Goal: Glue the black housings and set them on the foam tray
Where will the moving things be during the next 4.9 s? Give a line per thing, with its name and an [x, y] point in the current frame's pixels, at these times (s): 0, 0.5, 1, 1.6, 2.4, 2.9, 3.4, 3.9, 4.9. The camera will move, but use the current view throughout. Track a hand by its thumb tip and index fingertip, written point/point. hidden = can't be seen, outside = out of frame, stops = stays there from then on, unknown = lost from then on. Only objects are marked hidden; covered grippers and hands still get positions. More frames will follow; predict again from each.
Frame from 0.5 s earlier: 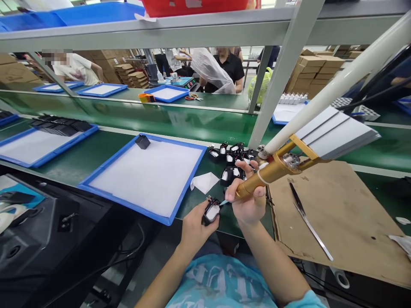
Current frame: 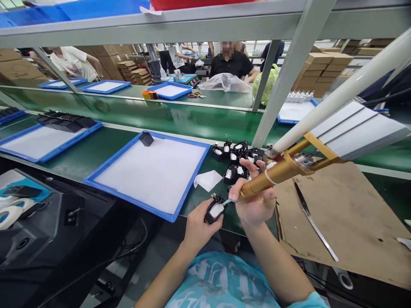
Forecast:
gold glue dispenser gun: [303, 159] [301, 163] [313, 164] [323, 173] [341, 184] [342, 186] [339, 183] [304, 159] [299, 158]
black housing: [215, 210] [218, 210] [212, 207] [217, 209] [171, 174] [166, 176] stops
black housing: [235, 190] [235, 190] [235, 190] [235, 190] [235, 190] [231, 190] [214, 196] [218, 201] [219, 207]
left hand: [218, 213]/[215, 200] [224, 212]/[223, 200] [217, 211]/[216, 195] [220, 207]/[224, 201] [170, 174]/[170, 160] [222, 198]/[226, 181] [217, 201]/[212, 185] [220, 206]/[217, 194] [224, 210]/[221, 199]
right hand: [272, 187]/[258, 165] [265, 192]/[247, 180] [294, 196]/[270, 171] [305, 199]/[279, 180] [330, 217]/[305, 192] [335, 220]/[306, 191] [326, 215]/[298, 189] [274, 187]/[269, 167] [271, 185]/[258, 164]

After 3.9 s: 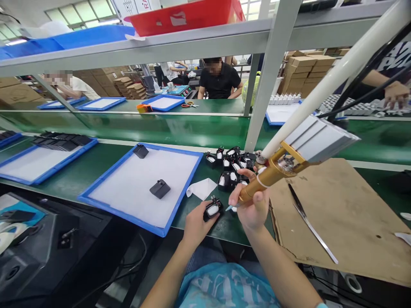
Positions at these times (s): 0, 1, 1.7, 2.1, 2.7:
gold glue dispenser gun: [284, 163] [277, 163] [282, 161] [291, 167] [295, 171]
left hand: [217, 214]/[213, 203] [219, 219]/[216, 207] [215, 219]/[211, 204] [215, 214]/[218, 204] [217, 212]/[219, 209]
right hand: [259, 193]/[255, 173] [254, 191]/[243, 171] [268, 193]/[249, 174] [277, 196]/[259, 175] [281, 197]/[260, 179]

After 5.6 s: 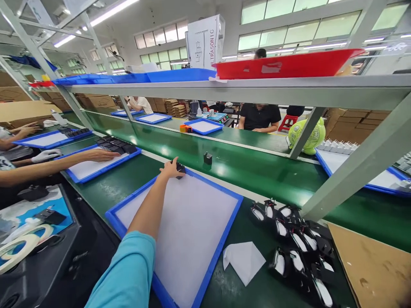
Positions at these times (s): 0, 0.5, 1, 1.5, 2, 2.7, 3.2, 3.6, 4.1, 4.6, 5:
black housing: [207, 159] [202, 155] [244, 244] outside outside outside outside outside outside outside [213, 260]
left hand: [185, 174]/[177, 158] [208, 158]/[200, 151] [241, 258]/[246, 224] outside/[272, 291] outside/[261, 300] outside outside outside/[261, 301] outside/[274, 307] outside [214, 258]/[213, 229]

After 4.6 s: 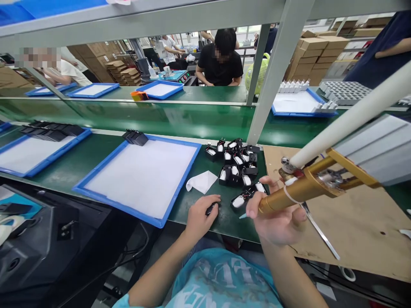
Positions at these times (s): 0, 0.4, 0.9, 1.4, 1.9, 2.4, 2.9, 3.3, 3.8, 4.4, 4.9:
gold glue dispenser gun: [323, 176] [341, 188] [339, 182] [335, 181] [326, 178] [306, 165] [304, 166] [301, 164] [299, 171] [311, 166] [316, 170]
black housing: [211, 208] [172, 186] [157, 181] stops
black housing: [225, 174] [225, 174] [225, 174] [213, 203] [212, 206] [214, 213] [213, 217] [210, 214] [215, 217] [210, 210] [214, 209]
left hand: [216, 205]/[221, 201] [178, 187]/[174, 171] [209, 184]/[211, 158] [211, 209]/[221, 186] [214, 211]/[212, 195] [219, 215]/[215, 205] [220, 220]/[215, 212] [220, 217]/[215, 208] [228, 217]/[224, 200] [212, 199]/[220, 190] [218, 209]/[223, 201]
right hand: [305, 207]/[279, 186] [327, 221]/[291, 198] [324, 216]/[289, 195] [320, 214]/[289, 194] [306, 210]/[281, 194] [273, 200]/[263, 177] [264, 198]/[251, 183] [271, 198]/[254, 169] [266, 205]/[242, 186] [293, 197]/[268, 170] [301, 200]/[274, 180]

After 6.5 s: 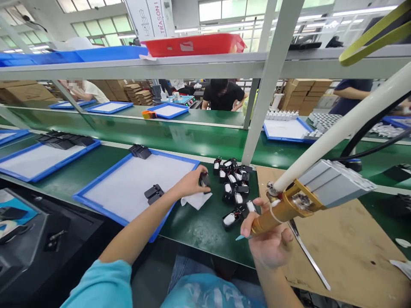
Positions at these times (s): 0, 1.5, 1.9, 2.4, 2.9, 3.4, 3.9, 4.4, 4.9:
gold glue dispenser gun: [298, 200] [274, 181] [270, 180] [270, 183] [277, 181] [280, 183] [284, 186] [282, 189] [280, 186]
black housing: [204, 180] [206, 227] [208, 226] [212, 229] [204, 223] [208, 223] [208, 221] [162, 206] [164, 205]
left hand: [209, 191]/[209, 175] [211, 232]/[208, 222] [215, 230]/[210, 219] [219, 231]/[216, 214] [204, 218]/[208, 207] [211, 223]/[213, 214] [207, 223]/[208, 212] [166, 205]/[167, 189] [165, 204]/[168, 189]
right hand: [290, 228]/[267, 209] [243, 206]/[238, 194] [245, 206]/[240, 185] [246, 212]/[235, 191] [258, 210]/[249, 189] [262, 211]/[253, 193] [266, 213]/[254, 196] [268, 212]/[256, 195] [266, 211]/[254, 198]

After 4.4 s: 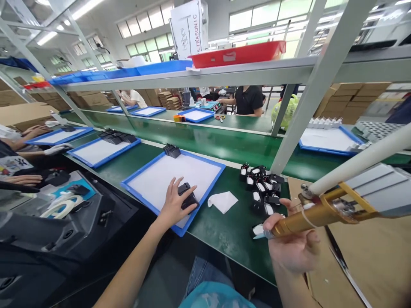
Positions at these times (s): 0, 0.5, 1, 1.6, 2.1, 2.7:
black housing: [184, 189] [184, 189] [184, 189] [185, 183] [187, 186] [174, 186]
black housing: [187, 197] [187, 197] [187, 197] [188, 192] [189, 195] [177, 191]
black housing: [191, 203] [192, 202] [193, 200] [192, 200] [191, 202] [195, 185]
left hand: [193, 202]/[195, 188] [192, 201]/[195, 187] [192, 205]/[195, 187] [190, 208]/[191, 186] [189, 210]/[193, 190] [179, 197]/[181, 179]
right hand: [315, 229]/[299, 208] [313, 228]/[295, 210] [317, 231]/[300, 209] [322, 235]/[304, 212] [322, 235]/[304, 218] [327, 237]/[310, 216]

